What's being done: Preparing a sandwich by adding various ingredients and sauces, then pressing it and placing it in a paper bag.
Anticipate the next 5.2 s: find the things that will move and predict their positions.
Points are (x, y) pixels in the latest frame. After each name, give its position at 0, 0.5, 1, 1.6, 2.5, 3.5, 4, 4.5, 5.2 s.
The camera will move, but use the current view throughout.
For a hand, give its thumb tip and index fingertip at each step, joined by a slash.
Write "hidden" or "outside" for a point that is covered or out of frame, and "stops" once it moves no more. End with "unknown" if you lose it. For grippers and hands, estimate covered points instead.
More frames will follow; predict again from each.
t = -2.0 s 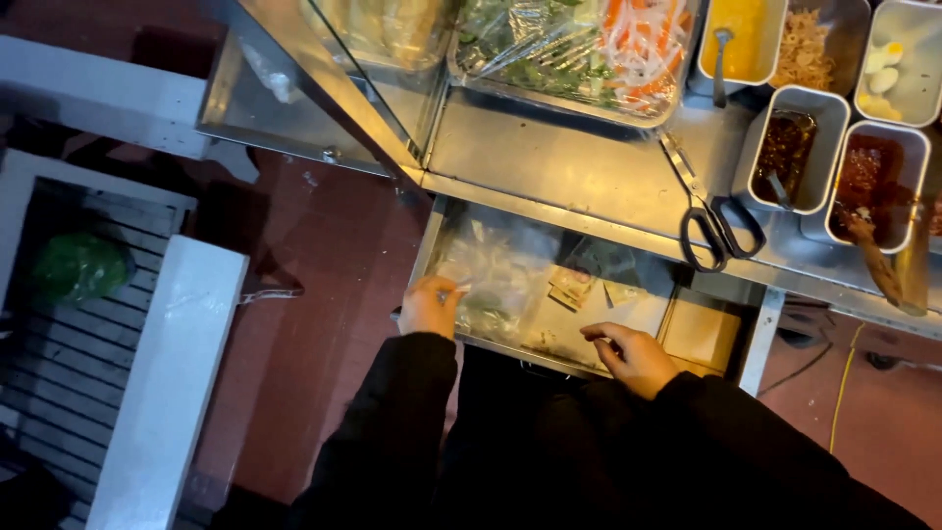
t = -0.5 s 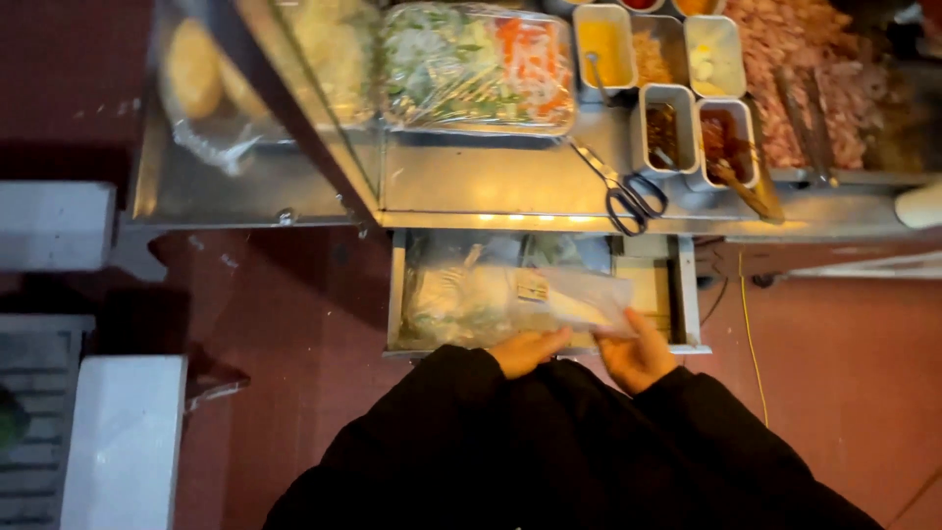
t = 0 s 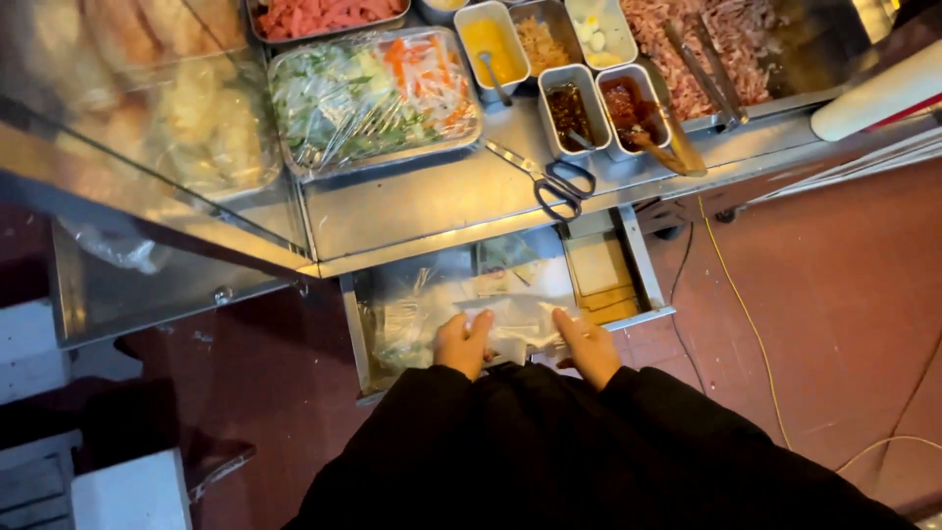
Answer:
clear plastic bag: (518, 324) (482, 323) (470, 317) (443, 332) (430, 395) (468, 313) (524, 303) (534, 297) (534, 297)
left hand: (492, 314)/(484, 336) (450, 300)/(442, 304) (422, 301)/(430, 314) (412, 360)/(397, 341) (412, 461)/(392, 418) (442, 367)/(440, 324) (474, 320)/(488, 276) (512, 344)/(509, 318) (509, 391)/(499, 367)
right hand: (550, 312)/(559, 324) (522, 307)/(531, 320) (506, 305)/(501, 313) (507, 328)/(481, 294) (489, 317)/(476, 295) (516, 299)/(508, 290) (574, 297)/(558, 269) (591, 243)/(593, 239) (584, 234)/(596, 238)

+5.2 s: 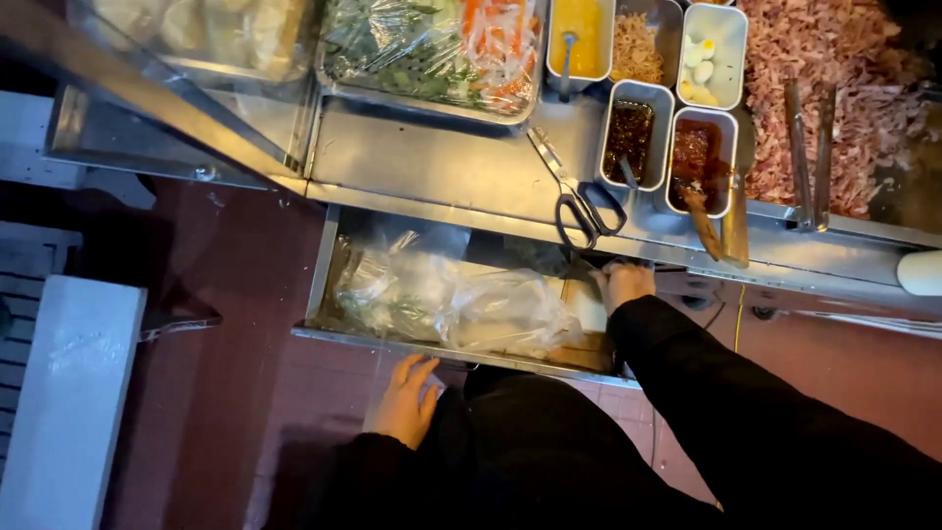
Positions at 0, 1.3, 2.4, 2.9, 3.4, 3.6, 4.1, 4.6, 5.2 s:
left hand: (433, 389)/(436, 361) outside outside unknown
right hand: (590, 269)/(602, 278) outside outside outside outside outside outside outside outside

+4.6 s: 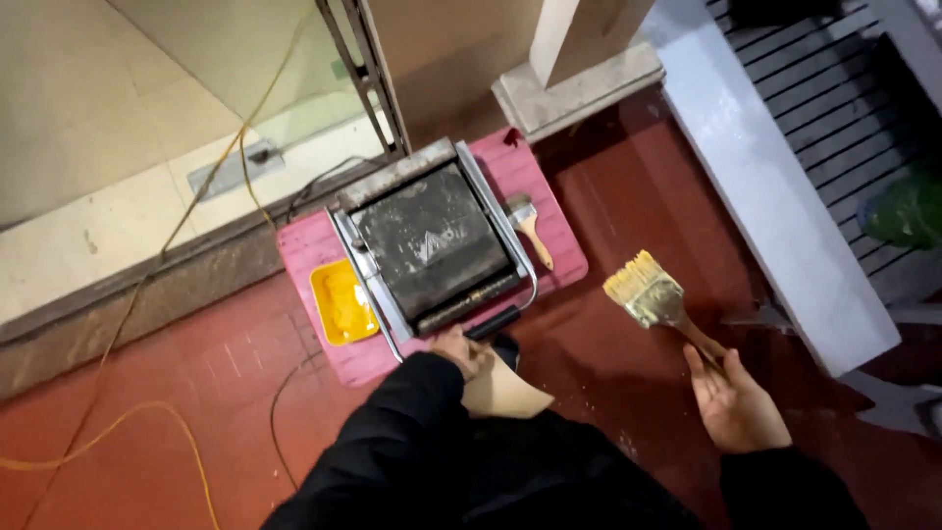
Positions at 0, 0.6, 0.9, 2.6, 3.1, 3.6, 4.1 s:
brown paper sleeve: (505, 390) (386, 198) (353, 147) (338, 155) (335, 162) (452, 381) (455, 375)
basting brush with dark wooden handle: (667, 308) (545, 261) (432, 274) hidden (329, 302) stops
sandwich press lid with handle: (428, 240) (417, 135) (418, 107) (411, 102) (398, 113) (412, 226) (454, 212)
left hand: (485, 353)/(483, 352) (354, 124)/(343, 134) (319, 72)/(296, 88) (311, 82)/(288, 96) (305, 98)/(294, 116) (453, 330)/(449, 335) (458, 330)/(460, 317)
right hand: (732, 350)/(708, 343) (586, 274)/(590, 261) (459, 276)/(451, 267) (350, 351)/(342, 345) (395, 399)/(388, 395) (520, 459)/(518, 442) outside

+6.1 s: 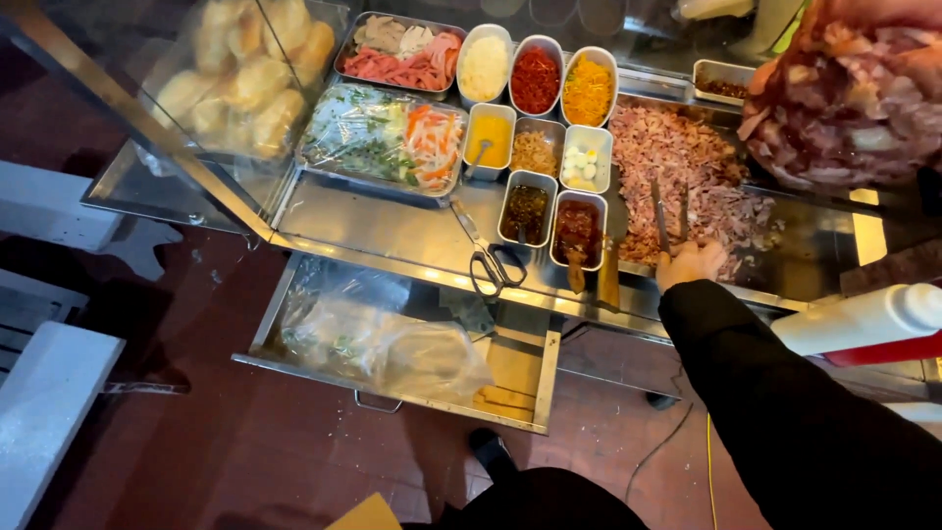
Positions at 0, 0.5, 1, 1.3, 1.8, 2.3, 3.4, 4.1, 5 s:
metal tongs: (671, 218) (702, 261) (630, 230) (336, 444) outside outside outside outside outside
right hand: (663, 252)/(681, 251) (668, 313)/(682, 312) (596, 303)/(607, 299) (370, 467)/(357, 433) outside outside outside outside outside

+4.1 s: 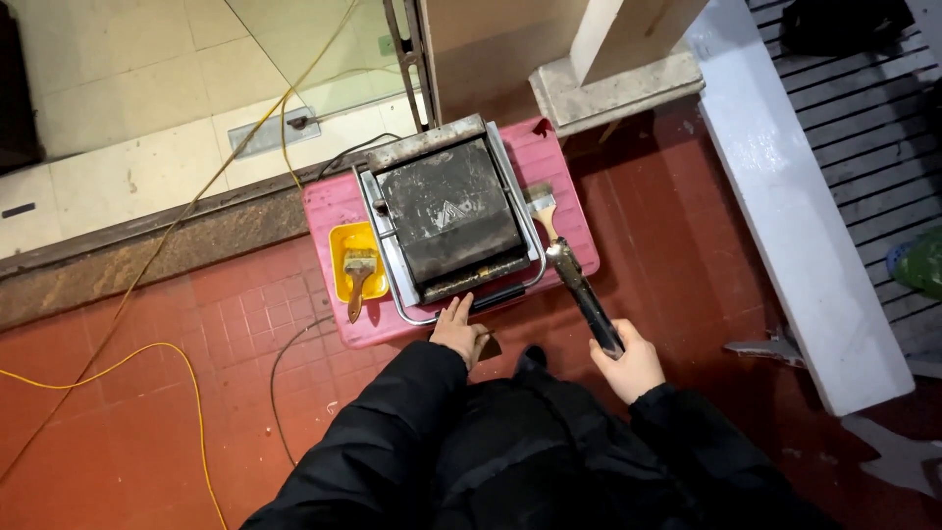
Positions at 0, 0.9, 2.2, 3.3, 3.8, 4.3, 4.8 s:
brown paper sleeve: (487, 346) (487, 347) (487, 347) (482, 342) (460, 326) (392, 136) (383, 93)
sandwich press lid with handle: (449, 212) (449, 212) (449, 212) (450, 210) (447, 188) (448, 96) (445, 77)
metal tongs: (584, 297) (584, 297) (581, 300) (590, 303) (584, 313) (498, 277) (463, 241)
toasted baguette sandwich: hidden hidden hidden hidden hidden (432, 197) (410, 176)
left hand: (489, 338)/(486, 333) (489, 339)/(486, 333) (489, 338)/(486, 333) (485, 334)/(482, 330) (466, 296)/(463, 292) (367, 53)/(376, 67) outside/(341, 21)
right hand: (592, 344)/(600, 337) (592, 343)/(602, 333) (597, 350)/(607, 331) (599, 353)/(614, 339) (579, 343)/(599, 338) (512, 298)/(517, 290) (479, 259)/(483, 254)

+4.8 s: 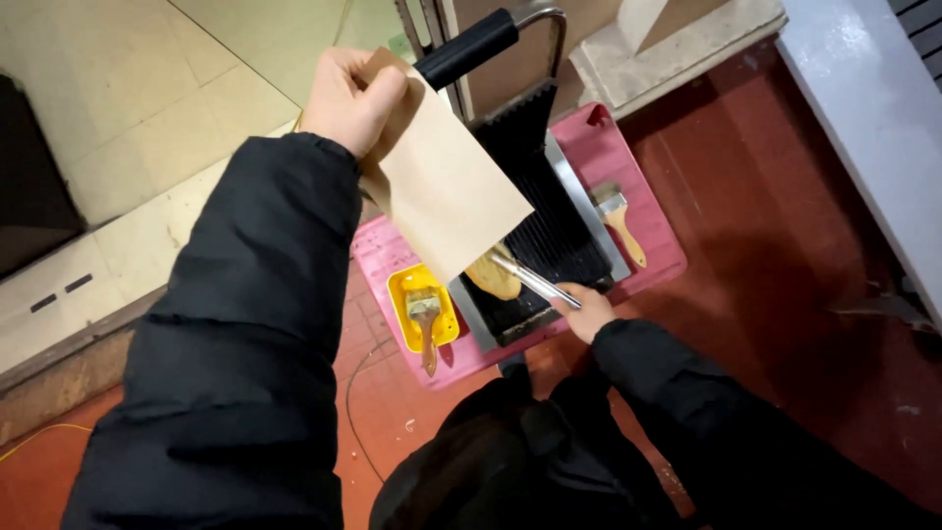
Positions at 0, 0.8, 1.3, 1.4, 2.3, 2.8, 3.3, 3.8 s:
brown paper sleeve: (446, 184) (546, 420) (554, 360) (605, 404) outside outside outside outside
sandwich press lid with handle: (503, 125) (537, 245) (537, 245) (537, 245) hidden hidden hidden hidden
metal tongs: (533, 280) outside outside outside outside outside outside outside
toasted baguette sandwich: (492, 272) outside outside outside outside outside outside outside
left hand: (393, 78)/(384, 112) (541, 364)/(546, 368) (568, 340)/(565, 332) (614, 394)/(606, 378) outside outside outside outside
right hand: (557, 301)/(557, 289) outside outside outside outside outside outside outside

